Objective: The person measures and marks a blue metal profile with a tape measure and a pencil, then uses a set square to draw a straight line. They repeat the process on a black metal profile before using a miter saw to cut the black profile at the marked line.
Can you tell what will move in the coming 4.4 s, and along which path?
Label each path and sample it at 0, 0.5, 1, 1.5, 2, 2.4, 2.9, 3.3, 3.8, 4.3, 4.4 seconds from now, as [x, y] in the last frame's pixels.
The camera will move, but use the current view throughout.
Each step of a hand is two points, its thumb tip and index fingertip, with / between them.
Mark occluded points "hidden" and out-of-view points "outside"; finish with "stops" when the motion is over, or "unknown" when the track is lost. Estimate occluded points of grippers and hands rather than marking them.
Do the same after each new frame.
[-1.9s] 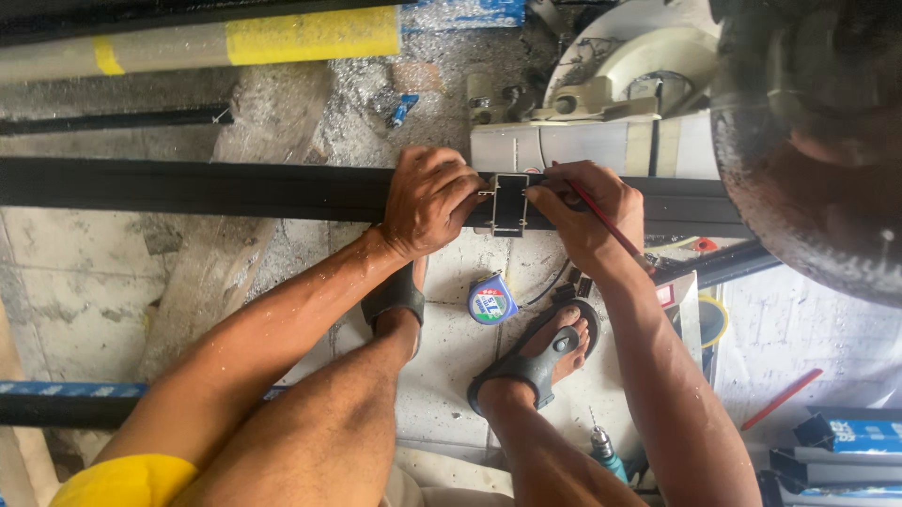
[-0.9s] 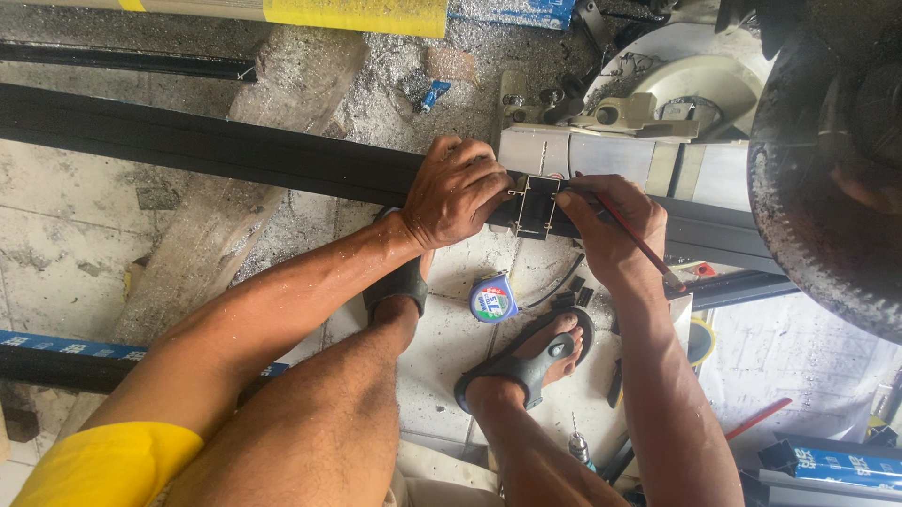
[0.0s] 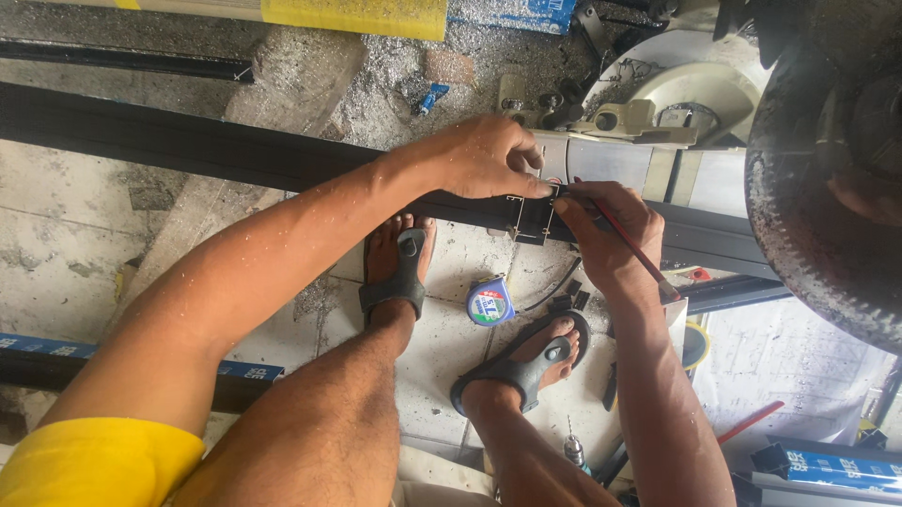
long black metal profile: [352, 163] [352, 163] [352, 163] [352, 163] [352, 163] [352, 163] [352, 163] [352, 163] [472, 211] [581, 193] [586, 194]
small rectangular metal profile offcut: [534, 210] [534, 211] [535, 209] [536, 210] [536, 208] [536, 206] [529, 209] [449, 300] [446, 282] stops
red pencil: [629, 244] [630, 245] [532, 349] [478, 273] [469, 294] [470, 292] [470, 337] [422, 367] stops
Makita miter saw head with teal handle: [837, 180] [837, 180] [837, 180] [837, 180] [837, 180] [837, 180] [837, 180] [837, 180] outside outside outside
left hand: [549, 194]/[538, 171] [541, 193]/[543, 179] [537, 192]/[541, 184] [536, 192]/[541, 183] [537, 192]/[542, 182] [537, 192]/[541, 182] [530, 198]/[533, 189] [453, 305]/[451, 291] [406, 215]/[405, 144] [517, 198]/[504, 115] [517, 204]/[503, 113]
right hand: [559, 201]/[571, 191] [559, 200]/[571, 192] [512, 276]/[509, 254] [486, 248]/[482, 214] [484, 246]/[483, 228] [484, 239]/[486, 219] [464, 291]/[460, 305] [494, 351]/[463, 329] outside outside outside

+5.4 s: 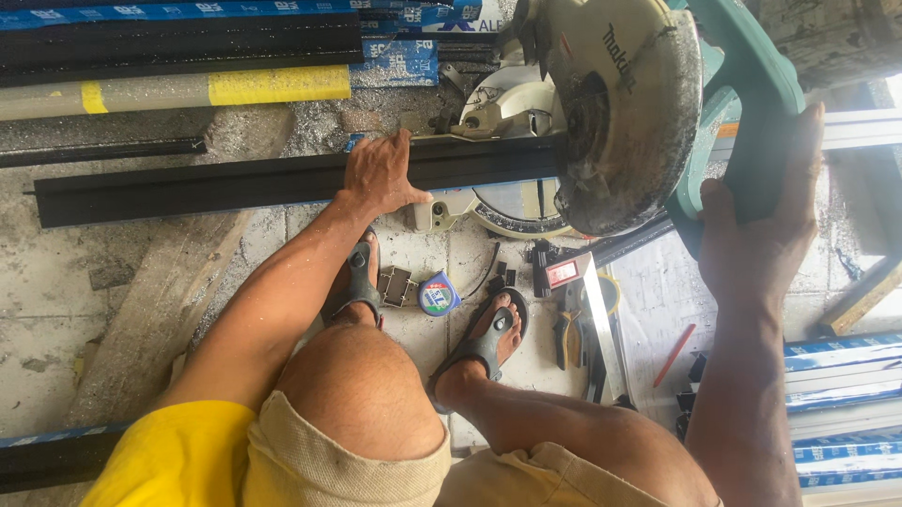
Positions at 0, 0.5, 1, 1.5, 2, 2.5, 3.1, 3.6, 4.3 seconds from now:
right hand: [717, 198]/[821, 109] [712, 200]/[816, 117] [706, 204]/[807, 132] [704, 208]/[805, 139] [703, 210]/[801, 145] [702, 212]/[796, 150] [696, 215]/[788, 157] [689, 218]/[779, 163] [691, 218]/[782, 161]

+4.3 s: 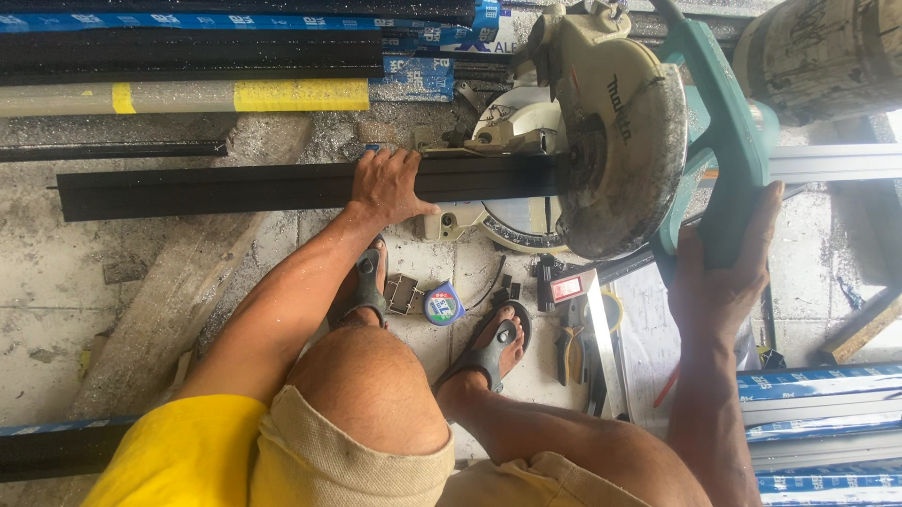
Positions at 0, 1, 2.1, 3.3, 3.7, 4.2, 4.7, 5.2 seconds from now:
long black metal profile: [467, 179] [468, 177] [475, 177] [476, 177] [478, 178] [477, 175] [487, 176] [490, 174]
Makita miter saw head with teal handle: [647, 145] [666, 127] [649, 147] [645, 147] [645, 146] [681, 108] [665, 129] [658, 140]
left hand: [437, 211]/[415, 158] [422, 215]/[414, 155] [425, 212]/[414, 158] [426, 212]/[414, 159] [427, 212]/[413, 158] [417, 216]/[404, 153] [434, 210]/[413, 156] [435, 209]/[410, 160]
right hand: [694, 238]/[783, 187] [737, 206]/[843, 116] [699, 234]/[790, 180] [691, 238]/[779, 190] [693, 237]/[780, 188] [778, 169]/[888, 52] [728, 210]/[832, 127] [714, 225]/[808, 158]

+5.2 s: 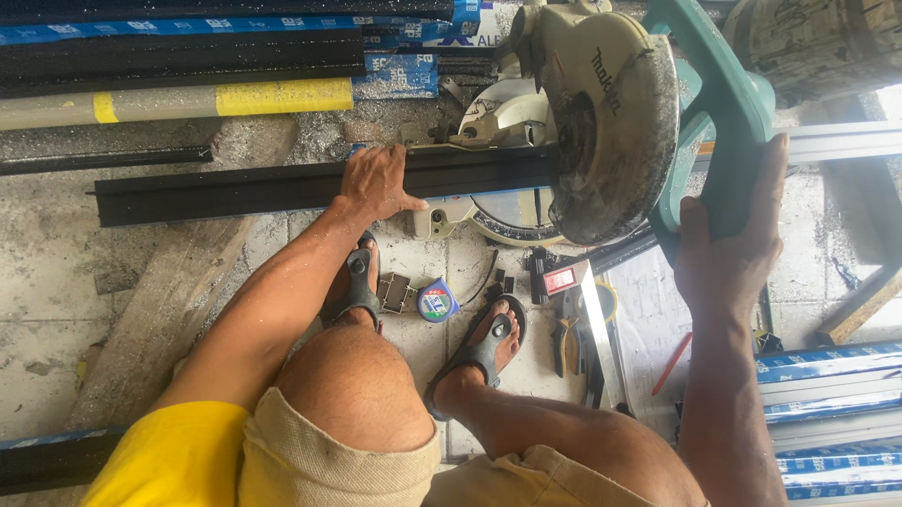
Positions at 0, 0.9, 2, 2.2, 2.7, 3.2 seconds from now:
right hand: [698, 212]/[787, 141] [694, 215]/[782, 149] [683, 222]/[767, 165] [681, 222]/[765, 167] stops

